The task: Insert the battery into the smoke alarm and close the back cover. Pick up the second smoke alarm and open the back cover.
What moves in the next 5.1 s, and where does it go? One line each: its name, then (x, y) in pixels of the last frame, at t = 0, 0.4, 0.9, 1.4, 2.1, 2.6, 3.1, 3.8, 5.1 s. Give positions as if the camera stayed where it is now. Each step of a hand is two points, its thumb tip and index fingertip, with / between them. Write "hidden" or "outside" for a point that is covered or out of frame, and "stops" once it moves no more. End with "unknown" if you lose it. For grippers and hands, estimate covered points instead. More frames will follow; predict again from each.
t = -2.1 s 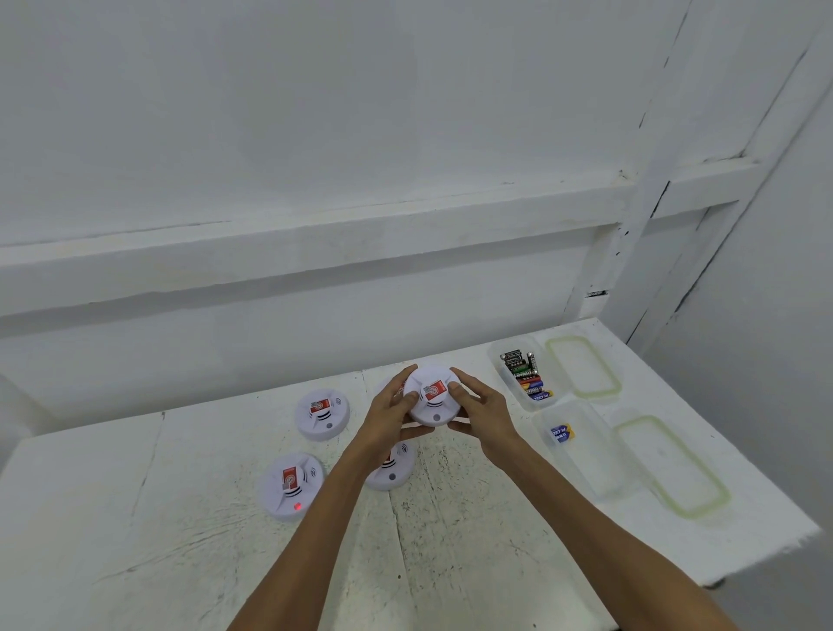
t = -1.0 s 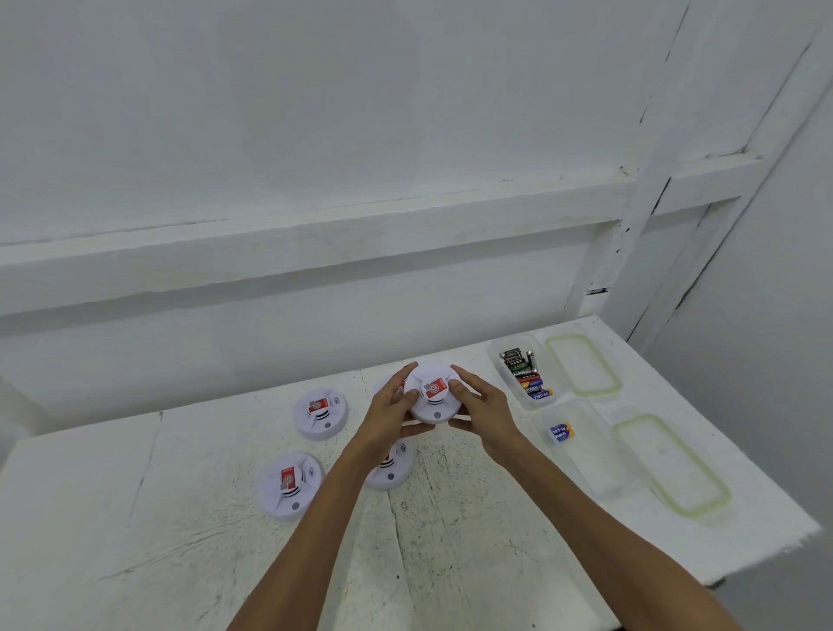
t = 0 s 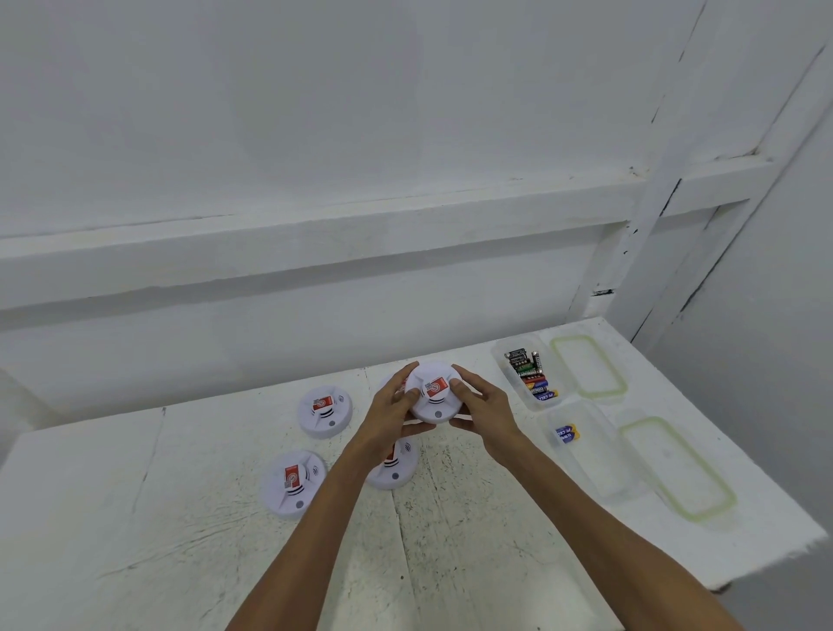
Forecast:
white round smoke alarm: (435, 392) (386, 389) (266, 410) (235, 427) stops
white round smoke alarm: (324, 410) (324, 410) (324, 410) (324, 410) (324, 410) (319, 407) (333, 390) (440, 413) (468, 483)
white alarm back cover: hidden hidden hidden hidden hidden hidden hidden (441, 408) (470, 479)
left hand: (417, 389)/(418, 368) (365, 387)/(367, 373) (243, 411)/(240, 398) (209, 431)/(210, 425) (259, 406)/(267, 386) (294, 424)/(291, 414) (307, 412)/(311, 385) (426, 401)/(437, 400) (445, 469)/(468, 460)
right hand: (453, 381)/(450, 368) (401, 374)/(401, 371) (282, 398)/(278, 404) (260, 425)/(258, 434) (334, 385)/(320, 386) (349, 409)/(350, 388) (348, 393)/(355, 380) (465, 404)/(472, 414) (457, 499)/(483, 461)

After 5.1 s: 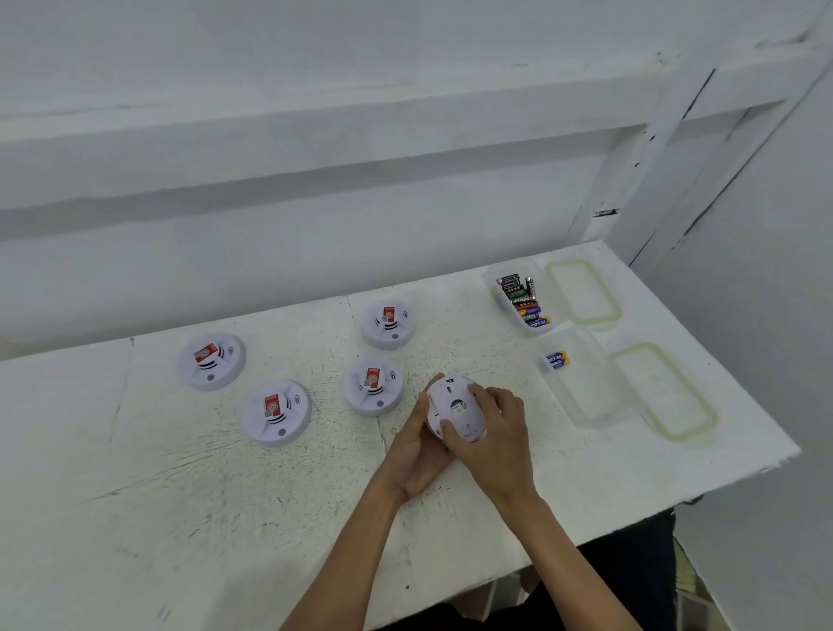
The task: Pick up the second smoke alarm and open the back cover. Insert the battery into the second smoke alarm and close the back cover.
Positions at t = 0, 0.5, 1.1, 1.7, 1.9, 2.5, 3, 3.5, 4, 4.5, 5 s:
white round smoke alarm: (454, 410) (451, 407) (450, 407) (452, 405) (449, 405) (448, 408) (456, 411) (471, 412) (475, 423) (480, 417) (483, 396)
white alarm back cover: (457, 406) (454, 402) (452, 399) (456, 402) (477, 382) (498, 400) (508, 409) stops
black AA battery: hidden hidden hidden hidden (448, 396) (443, 400) (451, 404) (472, 410) (477, 422) (476, 411) (538, 362)
black AA battery: hidden hidden hidden hidden (442, 386) (437, 392) (443, 397) (460, 412) (468, 421) (466, 415) (466, 394)
left hand: (431, 396)/(455, 387) (432, 399)/(449, 384) (429, 398)/(445, 383) (430, 394)/(443, 387) (424, 392)/(446, 389) (430, 395)/(449, 388) (434, 409)/(446, 395) (463, 434)/(461, 390) (463, 431)/(463, 396) (460, 427)/(462, 393) (463, 409)/(461, 377)
right hand: (443, 425)/(470, 388) (447, 430)/(472, 390) (454, 431)/(463, 384) (443, 425)/(467, 387) (465, 401)/(489, 370) (491, 415)/(513, 391) (481, 395)/(477, 386) (486, 406)/(471, 390) (476, 399)/(482, 397) (479, 405)/(476, 393) (551, 353)/(555, 344)

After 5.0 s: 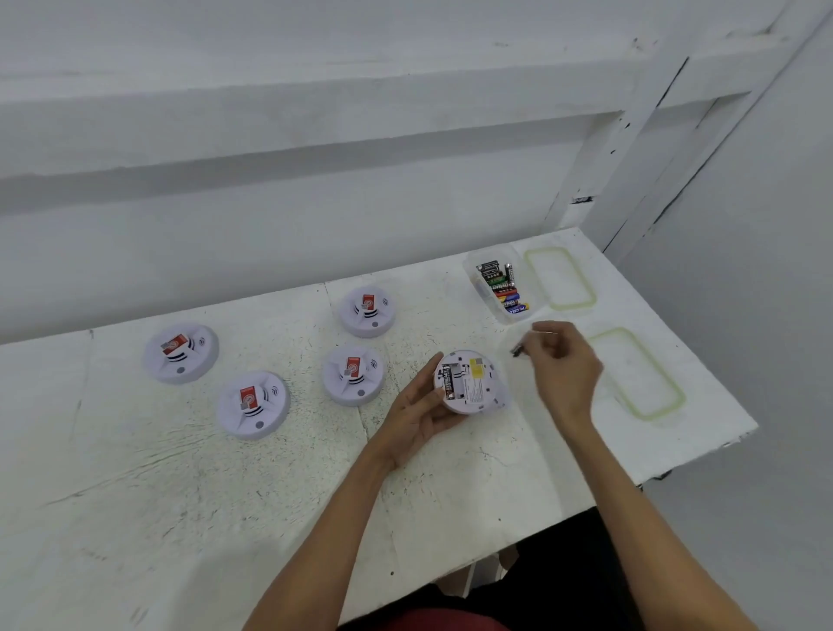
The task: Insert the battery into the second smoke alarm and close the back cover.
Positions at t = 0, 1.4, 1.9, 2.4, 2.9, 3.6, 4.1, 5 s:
black AA battery: (519, 347) (543, 356) stops
black AA battery: (448, 381) (453, 381) (455, 387) (453, 379) (463, 386) (553, 362) (546, 361) (546, 361)
right hand: (532, 338)/(535, 330) (458, 400)/(459, 380) (460, 399)/(468, 386) (460, 403)/(450, 394) (460, 389)/(454, 380) (551, 349)/(560, 360) (545, 301)/(539, 306) (498, 278)/(505, 275)

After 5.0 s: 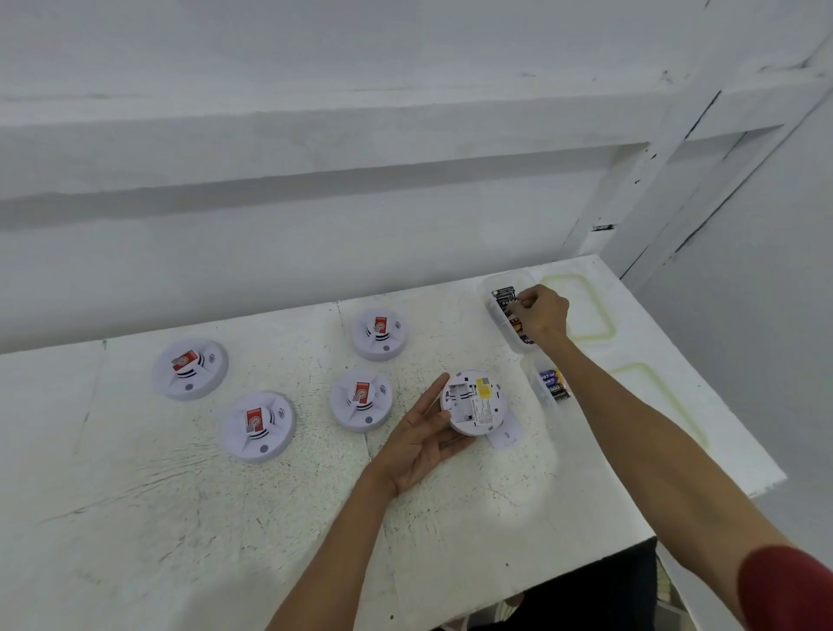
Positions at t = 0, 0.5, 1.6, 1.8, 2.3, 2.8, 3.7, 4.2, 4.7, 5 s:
dark AA battery: (517, 312) (486, 353) (464, 408) (462, 406) (463, 406) (460, 404) (464, 403) stops
dark AA battery: hidden hidden hidden hidden hidden (525, 295) (500, 308) (455, 401) stops
right hand: (514, 306)/(521, 303) (490, 342)/(497, 333) (457, 439)/(460, 386) (459, 440)/(460, 393) (496, 369)/(490, 361) (537, 325)/(531, 294) (501, 309)/(507, 306) (453, 417)/(464, 412) (452, 427)/(476, 377) (451, 420)/(471, 381)

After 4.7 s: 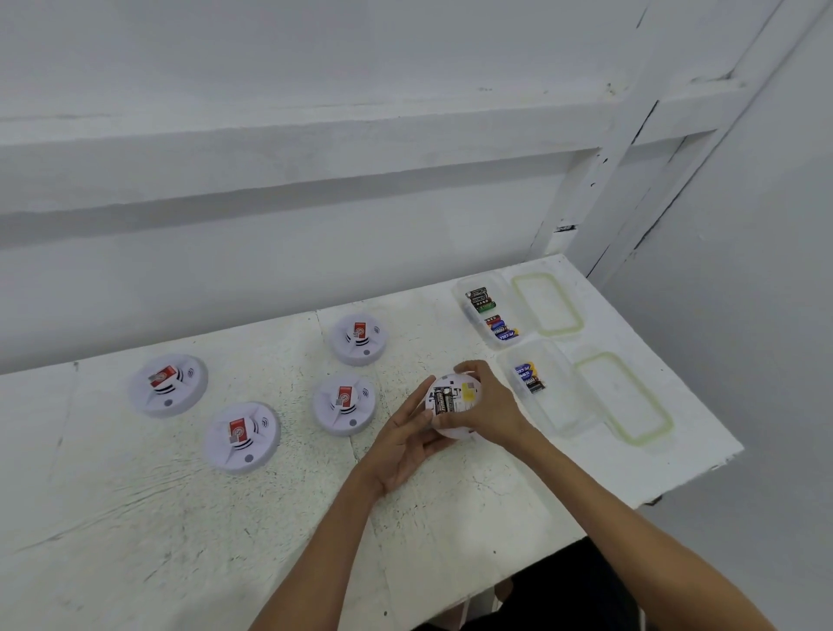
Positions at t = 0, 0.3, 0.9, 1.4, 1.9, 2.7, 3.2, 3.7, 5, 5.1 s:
white round smoke alarm: (453, 405) (454, 406) (451, 412) (438, 406) (417, 418) (424, 416) stops
white alarm back cover: (483, 425) (483, 425) (483, 425) (483, 425) (471, 415) (429, 412) stops
dark AA battery: (449, 399) (449, 401) (444, 411) (428, 401) (412, 403) hidden hidden hidden hidden hidden
dark AA battery: (439, 401) (440, 402) (435, 408) (420, 398) (406, 399) hidden hidden hidden hidden hidden
left hand: (434, 414)/(434, 384) (436, 417)/(437, 385) (439, 425)/(435, 388) (425, 412)/(431, 397) (413, 398)/(423, 384) (401, 404)/(428, 399) (413, 400)/(420, 387) (403, 408)/(418, 391) stops
right hand: (434, 423)/(455, 374) (432, 416)/(450, 379) (443, 397)/(446, 380) (488, 393)/(479, 385) (460, 430)/(486, 420) (421, 433)/(439, 396) (426, 430)/(436, 387) (428, 431)/(436, 387) (420, 435)/(439, 395) (421, 438)/(439, 396)

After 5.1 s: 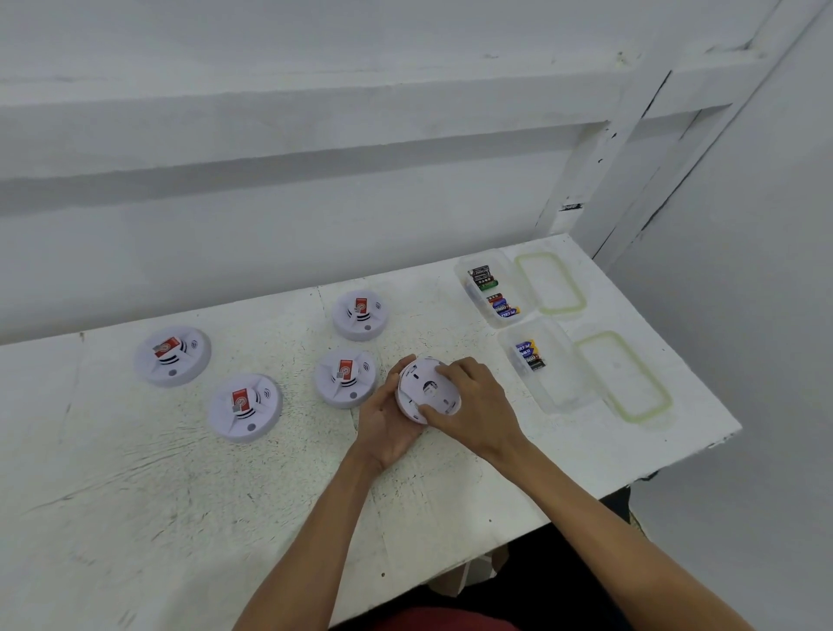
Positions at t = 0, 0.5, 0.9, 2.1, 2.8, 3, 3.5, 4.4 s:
white round smoke alarm: (428, 392) (424, 385) (428, 384) (433, 382) (443, 375) (440, 379) (444, 387) (442, 387)
white alarm back cover: (429, 388) (424, 381) (428, 380) (433, 369) hidden hidden hidden hidden
left hand: (403, 377)/(417, 362) (412, 376)/(414, 362) (415, 385)/(415, 363) (406, 391)/(418, 366) (438, 397)/(432, 372) (446, 404)/(425, 367) (446, 411)/(428, 359) (441, 411)/(423, 361)
right hand: (420, 409)/(439, 369) (416, 418)/(457, 361) (424, 414)/(449, 371) (437, 406)/(443, 374) (466, 372)/(464, 367) (460, 377)/(462, 356) (464, 389)/(461, 373) (461, 386)/(460, 371)

